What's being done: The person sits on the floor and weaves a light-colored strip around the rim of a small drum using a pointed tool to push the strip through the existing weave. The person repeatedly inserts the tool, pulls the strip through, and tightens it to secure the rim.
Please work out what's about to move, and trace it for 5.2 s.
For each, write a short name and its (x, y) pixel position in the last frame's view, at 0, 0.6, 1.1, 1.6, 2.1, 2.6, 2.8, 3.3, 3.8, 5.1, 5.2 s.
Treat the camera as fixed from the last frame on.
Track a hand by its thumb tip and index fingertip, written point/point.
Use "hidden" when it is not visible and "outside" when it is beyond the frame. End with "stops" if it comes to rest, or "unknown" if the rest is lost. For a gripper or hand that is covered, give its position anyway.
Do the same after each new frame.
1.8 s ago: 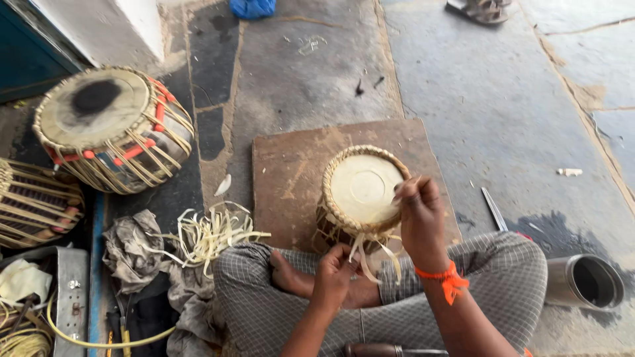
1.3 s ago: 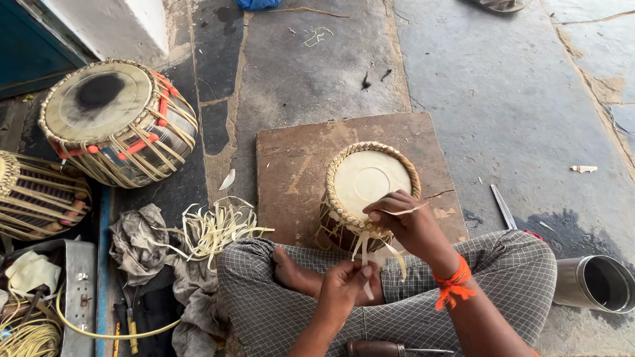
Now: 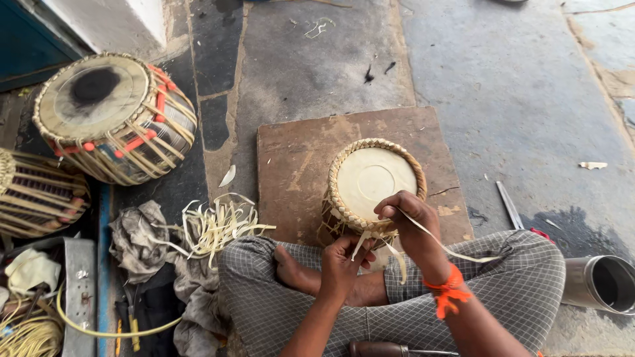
small drum with braided rim: (375, 186) (375, 186) (375, 186) (375, 186) (364, 192) (373, 195) (365, 199) (365, 196) (359, 196) (361, 192) (361, 191)
awl with dark wooden handle: (389, 350) (389, 350) (389, 350) (389, 350) (515, 288) outside (634, 284) (558, 241) (401, 170) (360, 156) (357, 155)
light-colored rawhide strip: (422, 228) (395, 258) (417, 230) (377, 175) stops
left hand: (369, 242)/(371, 244) (369, 249)/(372, 246) (370, 236)/(374, 234) (338, 239)/(336, 235) (361, 205)/(358, 203) (358, 215)/(351, 216) (352, 216)/(346, 219) (375, 224)/(361, 220) (367, 219)/(358, 202) (356, 213)/(356, 205) (353, 211)/(356, 205)
right hand: (383, 205)/(380, 207) (367, 214)/(369, 213) (385, 203)/(378, 211) (426, 286)/(423, 281) (508, 310)/(500, 271) outside (617, 279)/outside (419, 196)/(432, 173) (411, 181)/(424, 145) (376, 151)/(383, 141) (380, 152)/(386, 144)

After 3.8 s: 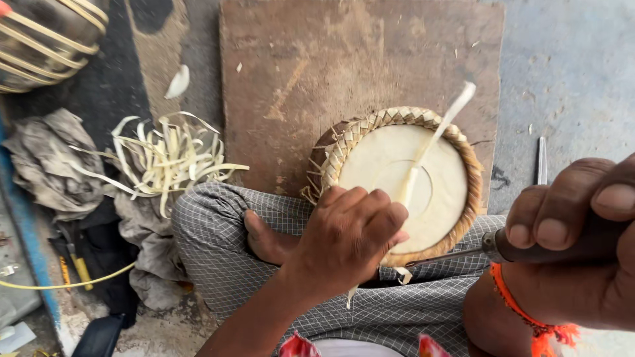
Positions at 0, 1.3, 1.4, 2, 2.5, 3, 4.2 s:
small drum with braided rim: (399, 186) (406, 184) (406, 183) (404, 182) (403, 179) (399, 156) (464, 274)
awl with dark wooden handle: (531, 244) (465, 209) (464, 211) (444, 195) (432, 205) (419, 215) (446, 233)
light-colored rawhide strip: (403, 274) (403, 274) (403, 274) (403, 274) (403, 274) (403, 274) (374, 284)
left hand: (403, 235)/(398, 213) (395, 255)/(399, 241) (392, 255)/(399, 242) (391, 241)/(401, 228) (393, 242)/(398, 229) (390, 224)/(399, 204) (379, 278)/(388, 266)
right hand: (540, 272)/(617, 203) (499, 194)/(519, 160) (509, 202)/(527, 174) (424, 165)/(465, 164) (428, 150)/(440, 161) (453, 182)/(441, 210) (392, 297)/(387, 290)

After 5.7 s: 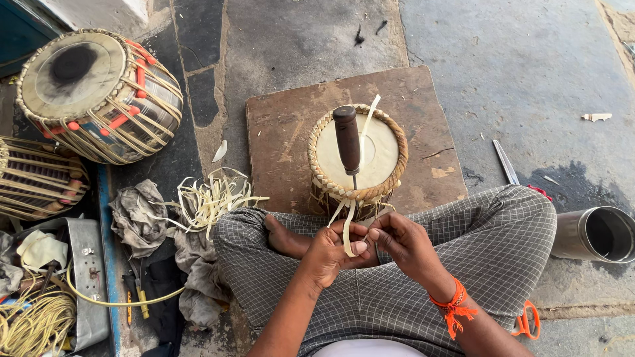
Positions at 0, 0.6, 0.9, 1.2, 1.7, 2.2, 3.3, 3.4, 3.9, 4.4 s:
small drum with braided rim: (357, 157) (357, 157) (357, 157) (357, 157) (357, 157) (357, 157) (355, 153) (354, 147) (346, 134) (344, 137)
awl with dark wooden handle: (348, 149) (348, 149) (347, 149) (341, 159) (341, 161) (342, 160) (338, 132) (338, 123) stops
light-colored rawhide strip: (347, 236) (345, 227) (342, 228) (342, 228) (342, 227) (346, 224) (358, 218) stops
left hand: (364, 245)/(366, 234) (355, 228)/(355, 226) (343, 216)/(343, 218) (342, 218)/(343, 217) (347, 214)/(348, 215) (357, 213)/(352, 214) (349, 204)/(360, 191) (349, 203)/(360, 188) (352, 192)/(365, 176) (352, 199)/(363, 178)
right hand: (373, 234)/(373, 233) (372, 221)/(375, 221) (349, 141)/(359, 125) (321, 111)/(317, 111) (318, 109)/(312, 111) (320, 108)/(315, 111) (329, 126)/(337, 94) (331, 123)/(337, 87) (341, 85)/(325, 69) (346, 66)/(329, 62)

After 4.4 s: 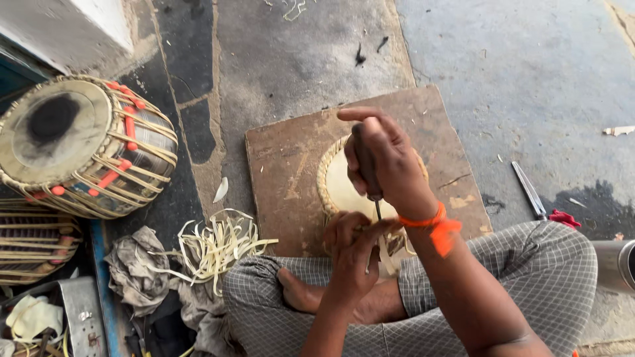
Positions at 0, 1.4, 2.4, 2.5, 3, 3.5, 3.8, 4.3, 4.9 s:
small drum with braided rim: (369, 184) (394, 221) (395, 220) (396, 225) (402, 227) (396, 226) (381, 215) (383, 209) (391, 221)
awl with dark wooden handle: (370, 178) outside stops
light-colored rawhide strip: (386, 258) (411, 246) (405, 218) (404, 217) (411, 200) stops
left hand: (377, 245)/(391, 224) (391, 258)/(388, 249) (396, 260)/(387, 256) (397, 263)/(387, 257) (401, 272)/(389, 255) (386, 271)/(372, 234) (394, 240)/(377, 227) (396, 227)/(382, 220) (402, 226)/(386, 222)
right hand: (373, 115)/(350, 106) (400, 250)/(397, 241) (394, 238)/(403, 235) (397, 236)/(402, 233) (421, 168)/(431, 164) (468, 196)/(461, 198) outside (547, 246)/(536, 228) (562, 278)/(560, 268)

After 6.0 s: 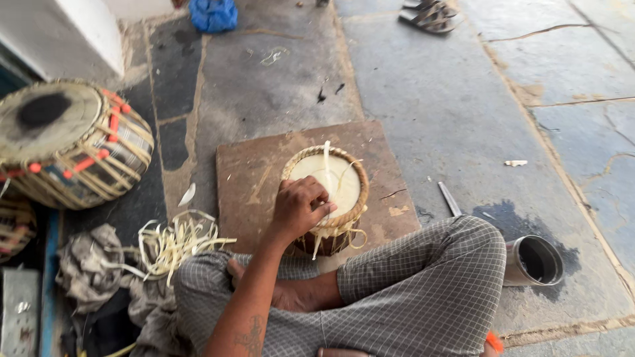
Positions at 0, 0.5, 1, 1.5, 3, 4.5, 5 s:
small drum with braided rim: (323, 191) (327, 189) (320, 184) (323, 183) (323, 182) (322, 175) (322, 176)
awl with dark wooden handle: (347, 353) (349, 352) (401, 185) (347, 148) (288, 131) (398, 212) (394, 209)
light-colored rawhide strip: (326, 169) (326, 169) (326, 169) (326, 169) (332, 148) (346, 157) (346, 158)
left hand: (335, 206)/(323, 203) (338, 206)/(329, 202) (333, 203)/(326, 199) (338, 202)/(331, 199) (334, 194)/(330, 192) (329, 181)/(323, 183) (328, 185)/(322, 186)
right hand: (467, 273)/(473, 271) outside/(357, 336) (412, 195)/(412, 173) (380, 145)/(384, 139) (334, 148)/(336, 162) (443, 255)/(422, 237) (440, 255)/(420, 242)

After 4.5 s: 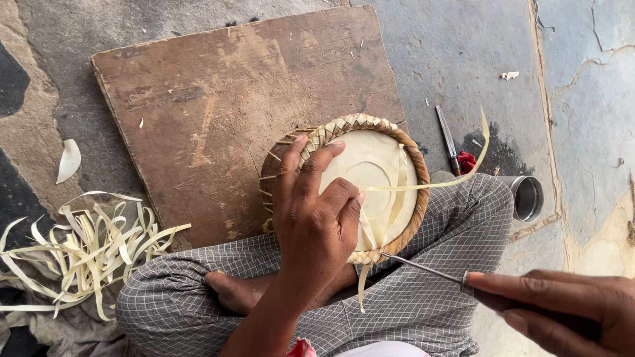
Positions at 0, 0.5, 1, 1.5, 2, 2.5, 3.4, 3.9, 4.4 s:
small drum with braided rim: (353, 188) (356, 195) (360, 199) (362, 188) (356, 188) (355, 184) (390, 245) (406, 256) (406, 257)
awl with dark wooden handle: (501, 296) (495, 288) (502, 284) (449, 314) (439, 312) (432, 313) outside outside outside
light-colored rawhide strip: (427, 185) (427, 190) (427, 193) (427, 184) (424, 198) (429, 201) (419, 293) (399, 326) (362, 247)
left hand: (363, 195)/(351, 199) (362, 205)/(352, 206) (363, 211)/(355, 214) (359, 194)/(349, 198) (353, 200)/(344, 204) (356, 194)/(347, 196) (418, 306)/(416, 305) outside (368, 274)/(349, 275)
right hand: (513, 315)/(482, 281) (510, 315)/(476, 284) (508, 326)/(471, 294) (440, 329)/(429, 302) (431, 322)/(426, 288) (418, 307)/(401, 268) (465, 333)/(445, 324) outside (436, 349)/(434, 279)

